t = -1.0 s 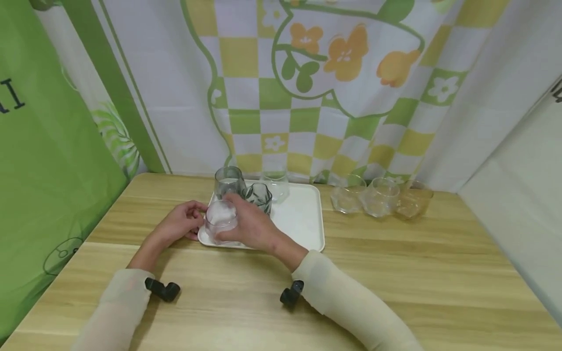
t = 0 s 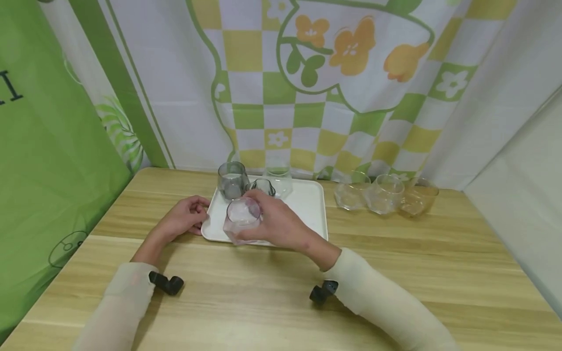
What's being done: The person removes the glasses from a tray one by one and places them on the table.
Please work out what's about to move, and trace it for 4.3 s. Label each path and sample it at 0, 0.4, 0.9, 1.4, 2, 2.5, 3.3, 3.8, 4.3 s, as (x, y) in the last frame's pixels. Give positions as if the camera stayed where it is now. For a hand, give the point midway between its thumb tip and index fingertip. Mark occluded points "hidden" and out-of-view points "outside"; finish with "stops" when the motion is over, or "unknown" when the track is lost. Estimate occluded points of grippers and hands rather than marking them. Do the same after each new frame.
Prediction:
pink glass: (242, 219) (264, 216) (296, 216) (335, 217) (375, 226) (407, 233) (441, 230) (443, 226) (441, 222)
right hand: (245, 216) (266, 212) (299, 213) (338, 212) (378, 219) (412, 222) (451, 217) (452, 214) (450, 210)

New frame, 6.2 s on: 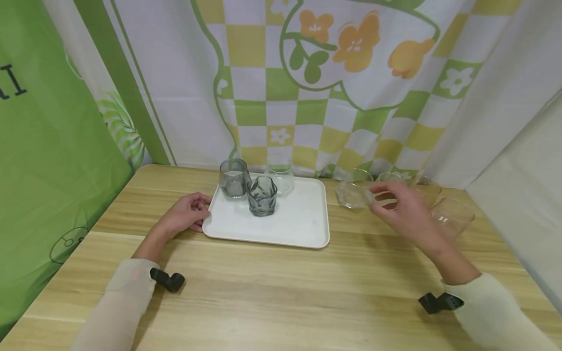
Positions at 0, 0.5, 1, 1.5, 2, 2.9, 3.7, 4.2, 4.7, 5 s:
dark patterned glass: (262, 196) (262, 196) (262, 196) (262, 196) (261, 196) (258, 200) (260, 202) (273, 201) (299, 203) (320, 207)
right hand: (372, 196) (327, 195) (290, 193) (274, 189) (268, 188) (264, 192) (263, 197) (276, 194) (302, 197) (322, 202)

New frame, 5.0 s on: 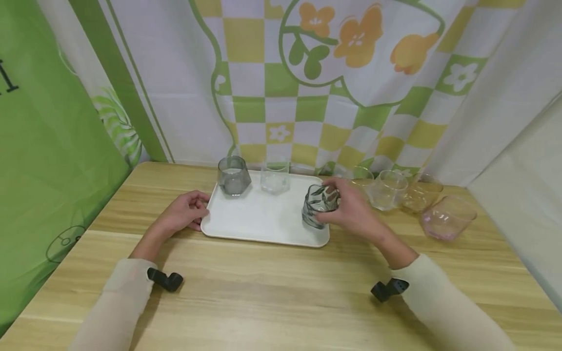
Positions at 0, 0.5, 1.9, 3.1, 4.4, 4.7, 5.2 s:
dark patterned glass: (320, 206) (356, 211) (406, 219) stops
right hand: (322, 201) (358, 206) (409, 210) (410, 208) (403, 196) (386, 192) (350, 189)

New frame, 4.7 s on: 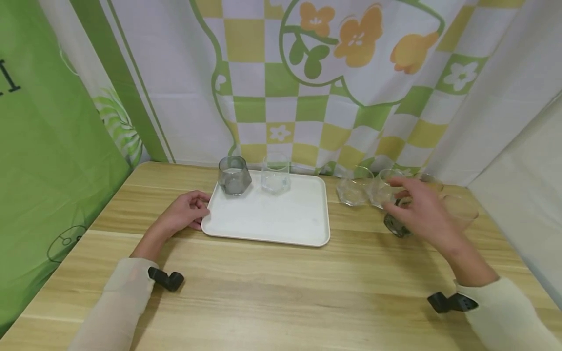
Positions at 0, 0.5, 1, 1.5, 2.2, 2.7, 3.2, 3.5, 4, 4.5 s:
clear glass: (276, 175) (276, 175) (276, 175) (276, 175) (276, 175) (275, 176) (278, 179) (280, 180) (289, 185) (311, 192)
right hand: (386, 192) (351, 188) (316, 187) (293, 174) (280, 163) (280, 164) (282, 168) (285, 169) (293, 176) (313, 181)

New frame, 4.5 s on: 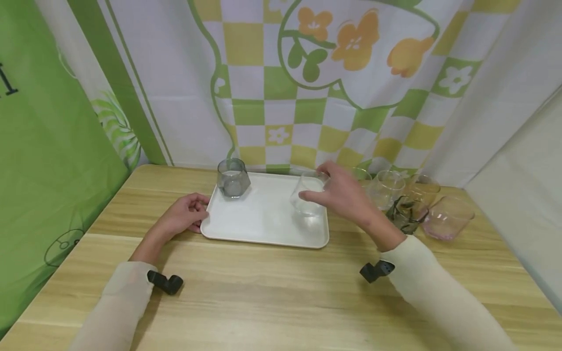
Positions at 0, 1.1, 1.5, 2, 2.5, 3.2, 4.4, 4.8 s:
clear glass: (310, 194) (363, 203) (368, 206) (373, 205) stops
right hand: (312, 183) (365, 193) (369, 194) (374, 193) (371, 198) (371, 197) (342, 188) (314, 187)

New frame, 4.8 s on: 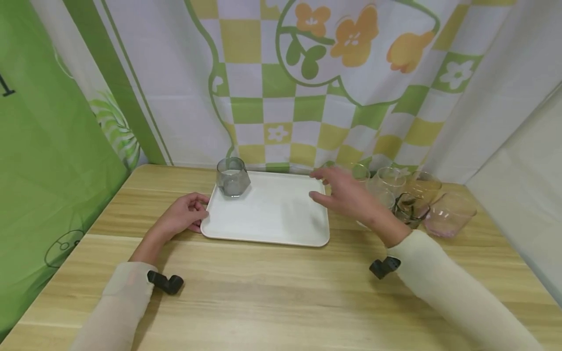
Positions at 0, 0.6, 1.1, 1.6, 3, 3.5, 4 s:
gray faceted glass: (232, 176) (232, 176) (232, 176) (232, 176) (231, 181) (237, 184) (248, 186)
right hand: (314, 186) (279, 184) (259, 175) (245, 169) (237, 175) (241, 176) (253, 176)

